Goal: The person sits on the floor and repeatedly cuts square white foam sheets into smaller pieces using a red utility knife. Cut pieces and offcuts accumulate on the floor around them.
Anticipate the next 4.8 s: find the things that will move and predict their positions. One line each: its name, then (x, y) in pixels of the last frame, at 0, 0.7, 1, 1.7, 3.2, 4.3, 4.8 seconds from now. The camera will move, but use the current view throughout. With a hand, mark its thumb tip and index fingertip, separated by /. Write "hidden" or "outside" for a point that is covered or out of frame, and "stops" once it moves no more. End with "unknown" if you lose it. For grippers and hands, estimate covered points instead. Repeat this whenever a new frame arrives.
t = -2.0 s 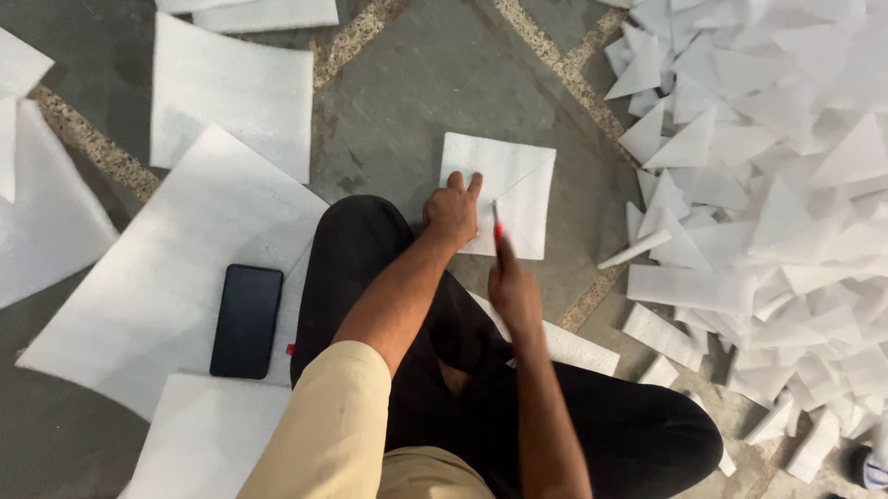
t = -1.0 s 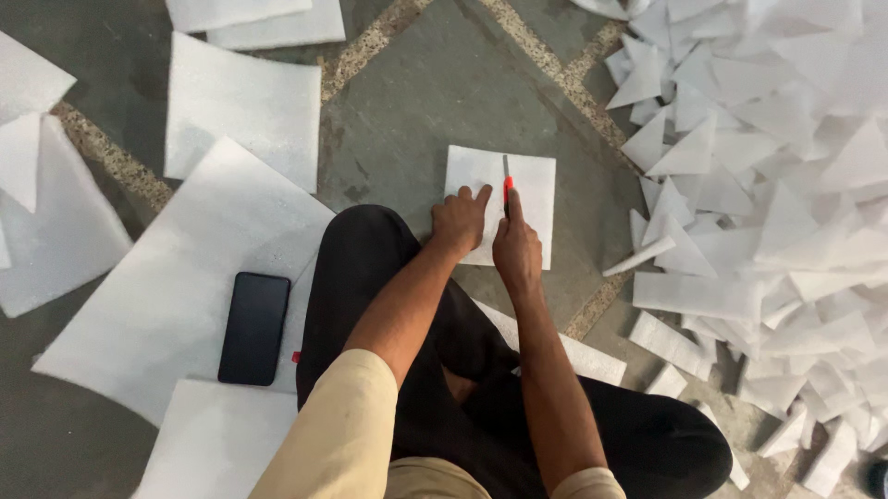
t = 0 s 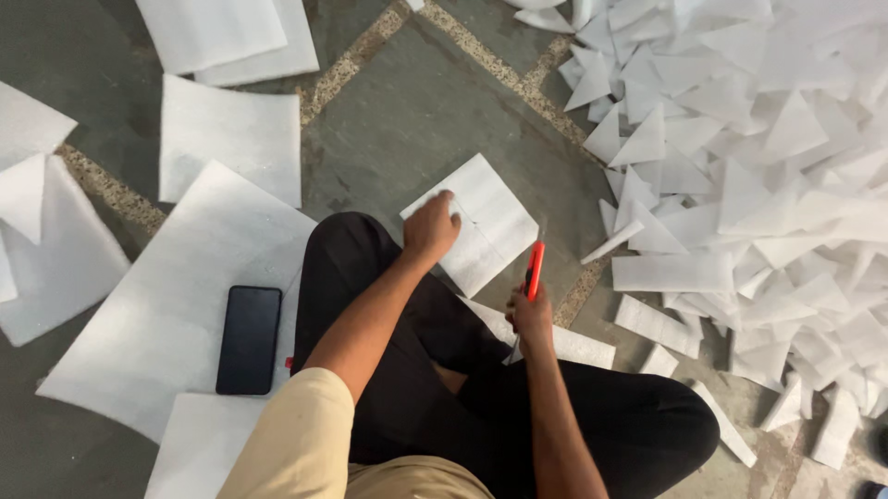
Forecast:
red utility knife: (536, 266) (531, 251) (518, 257) (507, 265) (527, 295) (600, 290) (577, 277)
square white foam sheet: (472, 225) (493, 240) (493, 241) (475, 261) (473, 347) hidden hidden
square white foam sheet: (230, 141) (230, 141) (230, 141) (230, 141) (230, 141) (230, 141) (209, 111)
left hand: (456, 219)/(446, 195) (487, 221)/(482, 199) (495, 236)/(491, 220) (469, 237)/(462, 216) (476, 364)/(489, 300) (324, 154)/(267, 110) (271, 117)/(234, 88)
right hand: (516, 292)/(519, 286) (517, 256)/(511, 250) (501, 267)/(501, 253) (477, 281)/(482, 273) (523, 305)/(519, 297) (584, 280)/(572, 276) (554, 274)/(552, 275)

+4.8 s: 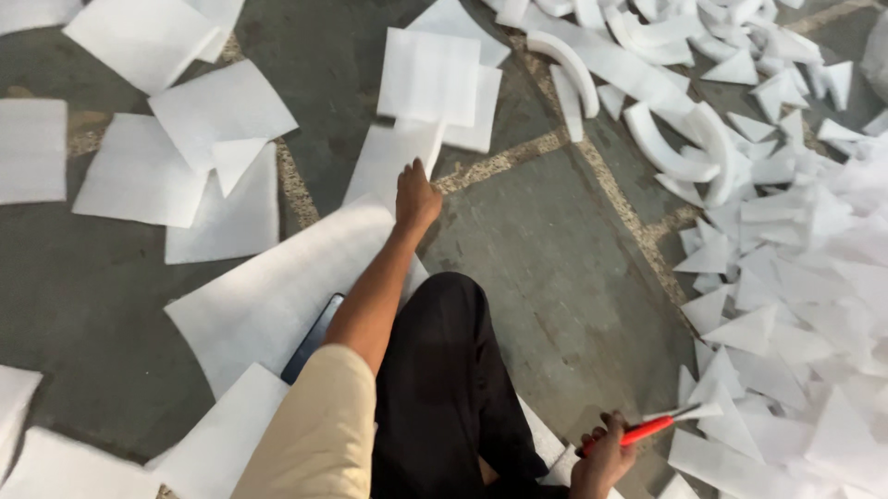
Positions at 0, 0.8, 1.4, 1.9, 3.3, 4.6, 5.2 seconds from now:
red utility knife: (641, 432) (669, 461) (693, 467) (664, 455) (564, 321) (585, 274) (550, 426)
square white foam sheet: (393, 166) (582, 415) (606, 477) (562, 316) (558, 315) (566, 318) (575, 317)
left hand: (431, 187)/(416, 157) (583, 371)/(614, 365) (617, 420)/(615, 417) (551, 318)/(530, 275) (532, 325)/(551, 286) (542, 316)/(556, 287) (541, 338)/(562, 292)
right hand: (617, 419)/(614, 419) (644, 441)/(638, 444) (621, 444)/(607, 440) (632, 440)/(644, 436) (561, 344)/(567, 318) (578, 295)/(589, 273) (544, 461)/(558, 429)

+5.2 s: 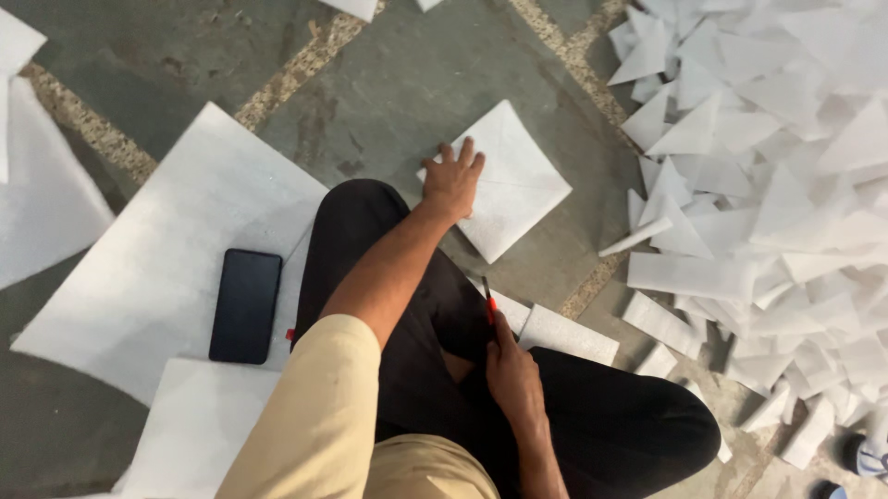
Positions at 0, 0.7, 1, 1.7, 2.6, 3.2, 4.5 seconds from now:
red utility knife: (491, 308) (503, 155) (500, 180) (492, 265) (498, 182) (559, 250) (539, 256)
square white foam sheet: (497, 180) (497, 181) (498, 182) (494, 178) (493, 180) (511, 230) (494, 233)
left hand: (466, 215)/(477, 155) (474, 221)/(475, 158) (477, 222)/(476, 158) (472, 207)/(469, 177) (464, 198)/(478, 155) (471, 229)/(488, 207) (482, 203)/(475, 182)
right hand: (492, 343)/(500, 307) (499, 186)/(510, 154) (496, 209)/(504, 175) (491, 299)/(503, 267) (495, 212)/(503, 178) (548, 276)/(553, 269) (505, 272)/(511, 259)

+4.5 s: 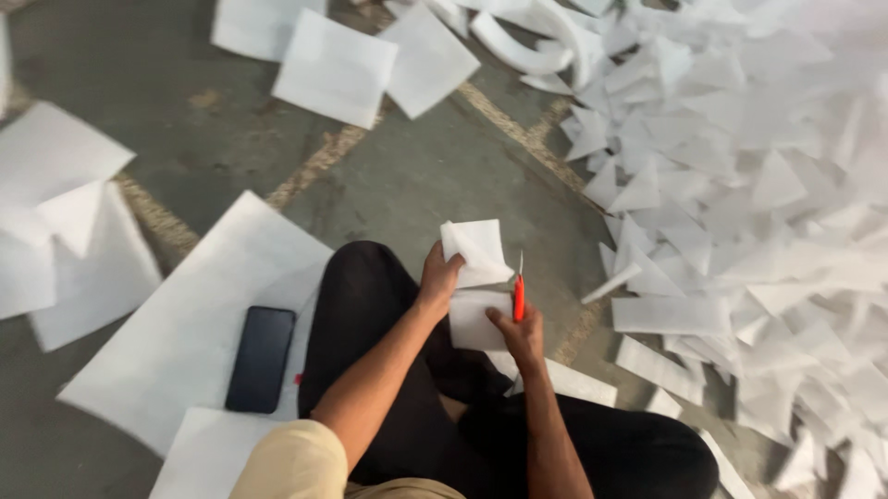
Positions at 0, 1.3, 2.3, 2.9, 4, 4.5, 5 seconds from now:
red utility knife: (519, 295) (510, 318) (551, 320) (540, 317) (540, 300) (588, 323) (634, 336)
square white foam sheet: (479, 281) (487, 368) hidden hidden hidden hidden hidden
square white foam sheet: (423, 60) (423, 60) (423, 60) (423, 60) (429, 168) (532, 286) (518, 293)
left hand: (465, 257)/(459, 242) (490, 382)/(487, 309) (681, 244)/(711, 165) (429, 151)/(417, 100) (378, 208)/(402, 188) (491, 264)/(478, 239) (470, 263)/(476, 268)
right hand: (491, 313)/(496, 302) (501, 331)/(509, 326) (545, 319)/(530, 323) (531, 324)/(521, 326) (526, 309)/(517, 308) (566, 322)/(564, 326) (614, 324)/(604, 327)

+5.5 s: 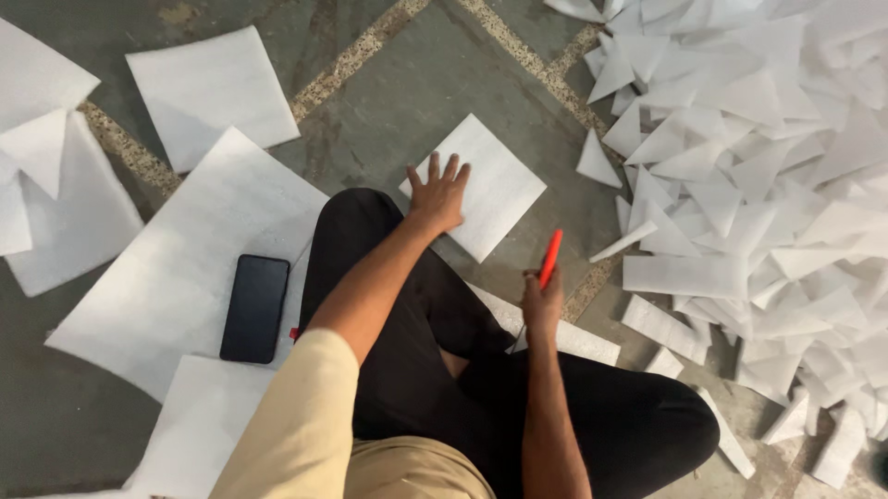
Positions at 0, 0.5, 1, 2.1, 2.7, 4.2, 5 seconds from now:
red utility knife: (551, 258) (491, 176) (479, 136) (497, 251) (489, 134) (492, 163) (495, 281)
left hand: (452, 216)/(466, 164) (449, 223)/(465, 163) (451, 214)/(464, 162) (464, 228)/(467, 168) (467, 226)/(469, 160) (472, 230)/(470, 168) (463, 214)/(465, 205)
right hand: (528, 277)/(543, 260) (487, 210)/(498, 176) (478, 163)/(485, 132) (497, 282)/(506, 250) (489, 158)/(494, 129) (491, 188)/(497, 159) (495, 312)/(503, 281)

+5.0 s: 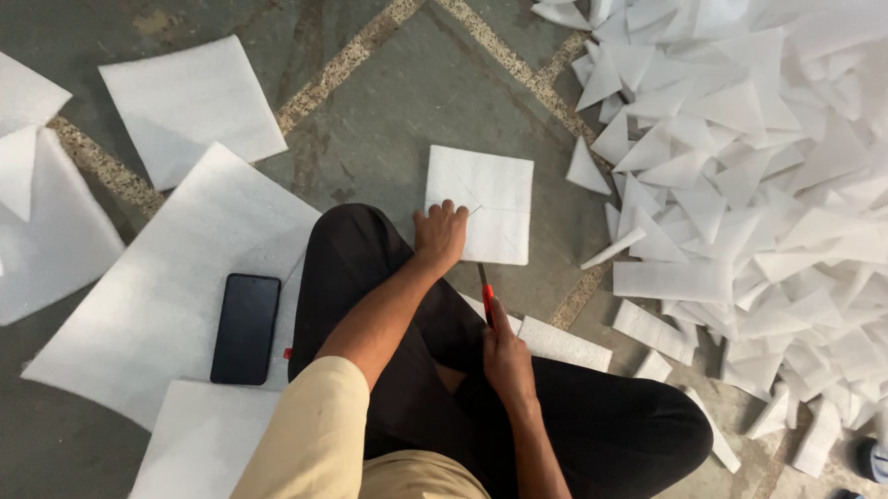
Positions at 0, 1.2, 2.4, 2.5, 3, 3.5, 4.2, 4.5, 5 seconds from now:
red utility knife: (488, 298) (483, 295) (522, 263) (517, 266) (512, 260) (488, 282) (557, 274) (500, 269) (556, 268)
square white foam sheet: (477, 205) (478, 205) (492, 254) (484, 253) (475, 264) (458, 306) (445, 243) (469, 328) (518, 358)
left hand: (455, 229)/(457, 219) (455, 222)/(466, 186) (506, 264)/(491, 230) (496, 262)/(481, 231) (470, 238)/(472, 216) (470, 308)/(474, 275) (438, 231)/(444, 216) (468, 346)/(484, 270) (508, 373)/(582, 357)
right hand: (489, 329)/(497, 298) (483, 328)/(490, 297) (506, 273)/(498, 271) (504, 276)/(497, 265) (484, 277)/(483, 269) (468, 300)/(497, 268) (528, 281)/(536, 285) (499, 280)/(488, 276) (553, 276)/(526, 270)

